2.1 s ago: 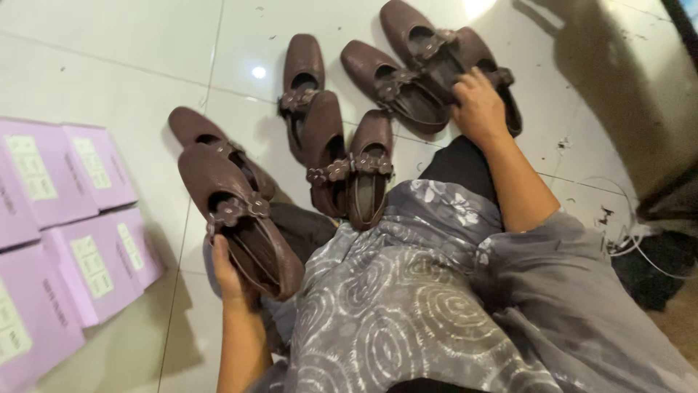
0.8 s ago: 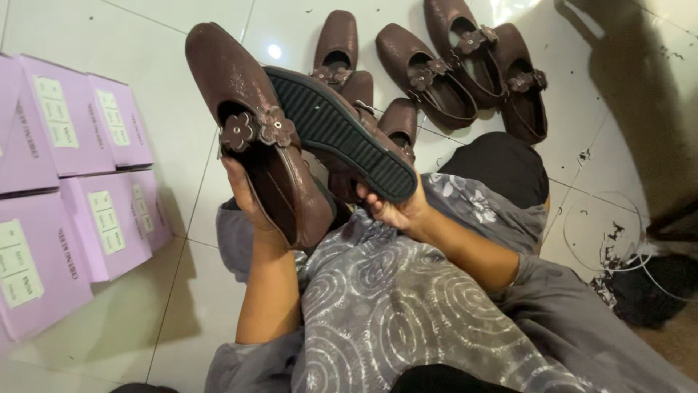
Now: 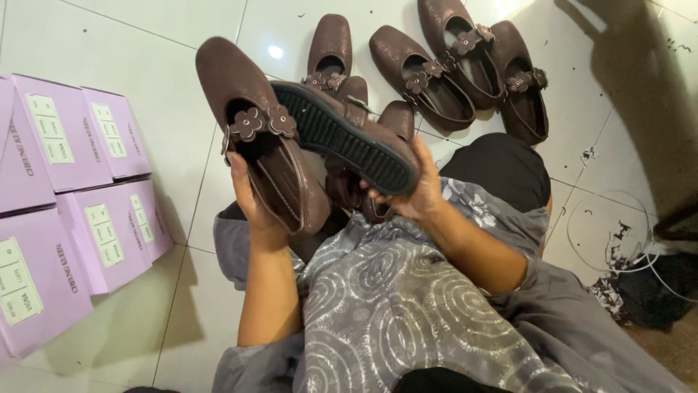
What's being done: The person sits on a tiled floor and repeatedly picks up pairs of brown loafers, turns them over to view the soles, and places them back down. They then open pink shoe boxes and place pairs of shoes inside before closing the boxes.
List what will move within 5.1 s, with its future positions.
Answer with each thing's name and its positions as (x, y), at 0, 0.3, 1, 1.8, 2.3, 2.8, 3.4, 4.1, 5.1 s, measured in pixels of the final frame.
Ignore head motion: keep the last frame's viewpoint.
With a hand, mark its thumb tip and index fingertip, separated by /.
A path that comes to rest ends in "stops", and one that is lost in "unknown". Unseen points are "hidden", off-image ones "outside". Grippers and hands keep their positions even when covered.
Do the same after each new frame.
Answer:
brown flower-strap loafer: (347, 136) (408, 84) (419, 94) (325, 139) (342, 145) (377, 157) (365, 161) (342, 162) (412, 199)
brown flower-strap loafer: (262, 133) (235, 144) (255, 120) (259, 126) stops
brown flower-strap loafer: (520, 82) (520, 82) (520, 82) (521, 77) (544, 93) (443, 127) (464, 118) (473, 125) (421, 96)
left hand: (230, 157)/(262, 123) (222, 155)/(239, 138) (305, 160)/(292, 149) (343, 174)/(302, 155) (375, 193)/(337, 156) (382, 230)/(406, 189) (348, 228)/(390, 178) (366, 212)/(353, 175) (380, 256)/(411, 225)
right hand: (421, 141)/(374, 150) (436, 139)/(426, 141) (415, 162)/(444, 168) (500, 127)/(542, 95) (562, 140)/(516, 125) (483, 168)/(423, 178) (499, 164)/(447, 155) (468, 162)/(461, 147) (446, 172)/(462, 155)

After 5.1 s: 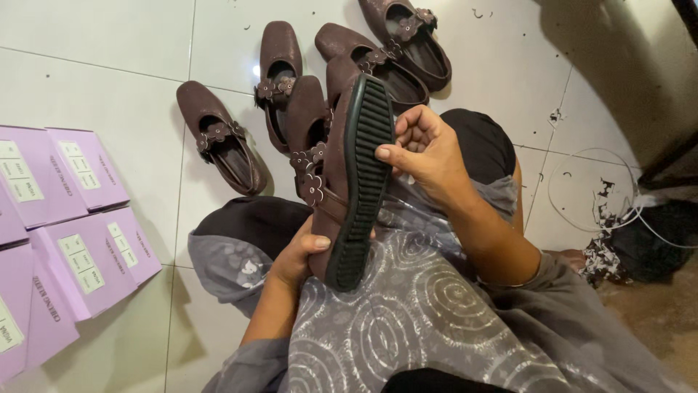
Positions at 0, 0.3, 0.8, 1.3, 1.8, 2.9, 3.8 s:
brown flower-strap loafer: (349, 180) (353, 181) (278, 135) (305, 137) (315, 136) outside outside
brown flower-strap loafer: (371, 63) (371, 63) (371, 63) (371, 63) (371, 63) (371, 63) (361, 53)
brown flower-strap loafer: (407, 36) (407, 36) (407, 36) (407, 36) (407, 36) (407, 36) outside
brown flower-strap loafer: (342, 79) (342, 79) (342, 79) (358, 108) (361, 128) outside outside
left hand: (323, 240)/(360, 207) (327, 241)/(364, 210) (318, 194)/(242, 160) (326, 189)/(272, 161) (308, 158)/(280, 145) (214, 136)/(188, 141) (172, 134)/(156, 179)
right hand: (382, 149)/(397, 130) (406, 160)/(402, 134) (368, 180)/(370, 150) (363, 190)/(337, 154) (342, 220)/(327, 166) outside (400, 94)/(404, 63)

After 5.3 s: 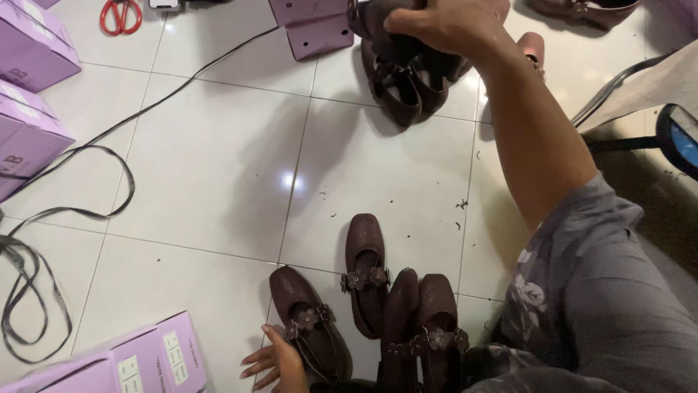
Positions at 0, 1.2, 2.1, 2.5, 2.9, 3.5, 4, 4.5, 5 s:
brown flower-strap loafer: (399, 327) (399, 327) (399, 327) (399, 327) (399, 327) (402, 336) (422, 330) (404, 229) (393, 225)
brown flower-strap loafer: (440, 333) (440, 333) (440, 333) (440, 333) (440, 333) (439, 319) (457, 311) (443, 218) (451, 222)
brown flower-strap loafer: (387, 27) (422, 12) hidden hidden hidden hidden hidden hidden hidden
right hand: (394, 29)/(419, 14) (426, 3)/outside unknown

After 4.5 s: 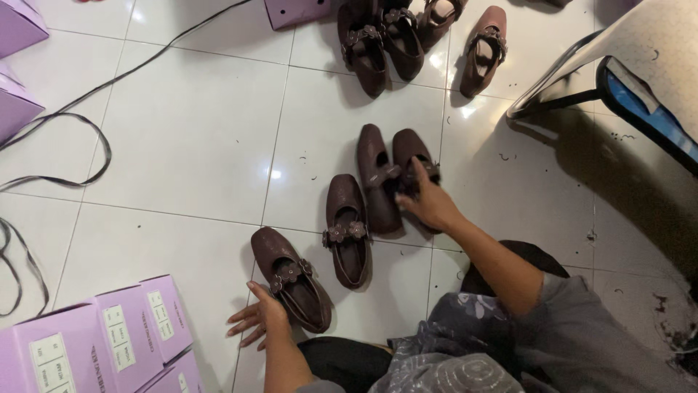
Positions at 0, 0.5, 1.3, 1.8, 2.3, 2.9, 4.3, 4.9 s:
brown flower-strap loafer: (378, 179) (369, 179) (389, 267) stops
brown flower-strap loafer: (416, 175) (423, 178) (435, 275) stops
brown flower-strap loafer: hidden hidden outside hidden hidden (471, 176) (498, 189) (491, 170)
brown flower-strap loafer: hidden hidden outside hidden hidden (515, 177) (540, 192) (540, 192)
left hand: (246, 280)/(226, 322) (247, 279)/(227, 320) (235, 282)/(216, 311) (234, 242)/(195, 243) (241, 280)/(204, 282) (228, 279)/(206, 285) (430, 330)/(412, 306) (422, 317)/(409, 311)
right hand: (403, 194)/(418, 161) (391, 242)/(395, 207) (418, 185)/(417, 186) unknown

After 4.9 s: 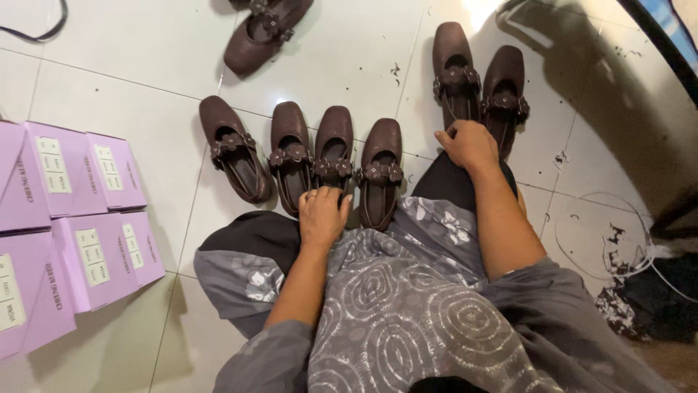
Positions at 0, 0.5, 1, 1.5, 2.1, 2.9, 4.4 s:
brown flower-strap loafer: (234, 150) (234, 150) (234, 150) (234, 150) (231, 139) (211, 146) (279, 141)
brown flower-strap loafer: (265, 33) (265, 33) (261, 22) (331, 59) stops
brown flower-strap loafer: hidden outside outside (389, 48) (404, 59) (428, 78) (343, 126)
left hand: (349, 199)/(338, 193) (341, 179)/(334, 184) (348, 168)/(337, 180) (344, 171)/(336, 180) (269, 157)/(235, 157) (249, 170)/(225, 169) (280, 179)/(307, 168)
right hand: (438, 136)/(450, 137) (374, 95)/(387, 88) outside (393, 84)/(411, 73) (392, 102)/(419, 68) (466, 123)/(418, 102) (392, 148)/(342, 152)

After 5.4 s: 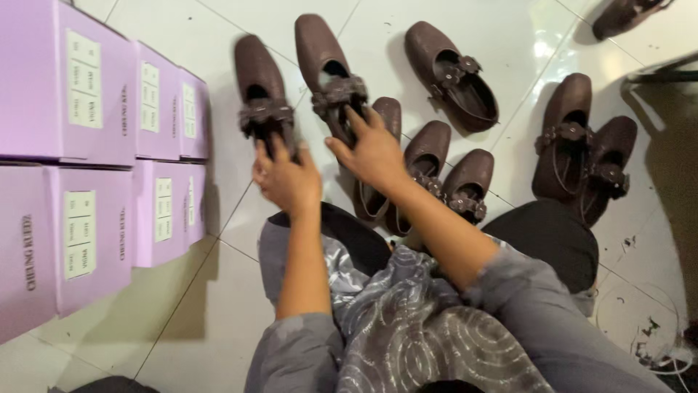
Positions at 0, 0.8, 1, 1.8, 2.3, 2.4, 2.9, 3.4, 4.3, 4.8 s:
brown flower-strap loafer: (265, 100) (270, 102) (235, 62) (236, 40) stops
brown flower-strap loafer: (377, 153) (377, 153) (377, 153) (377, 153) (377, 153) (377, 153) (377, 153) (368, 159) (379, 147) (354, 130)
brown flower-strap loafer: (452, 76) (452, 76) (452, 76) (470, 135) (462, 156) (459, 156) (515, 138) (477, 138) (442, 147) (420, 138)
brown flower-strap loafer: (330, 79) (323, 108) (288, 57) (286, 24) stops
left hand: (304, 151)/(279, 140) (310, 133)/(296, 133) (280, 92)/(269, 95) (424, 150)/(398, 120) (461, 169)/(425, 126) (456, 169)/(421, 129) (387, 198)/(371, 187) (373, 212)/(358, 192) (367, 190)/(397, 170) (379, 173)/(366, 163)
right hand: (336, 148)/(353, 118) (366, 162)/(369, 134) (452, 137)/(461, 119) (516, 182)/(471, 173) (504, 202)/(455, 196) (500, 204)/(453, 201) (509, 182)/(501, 185) (500, 174)/(484, 169) (476, 192)/(437, 191) (431, 186)/(424, 183)

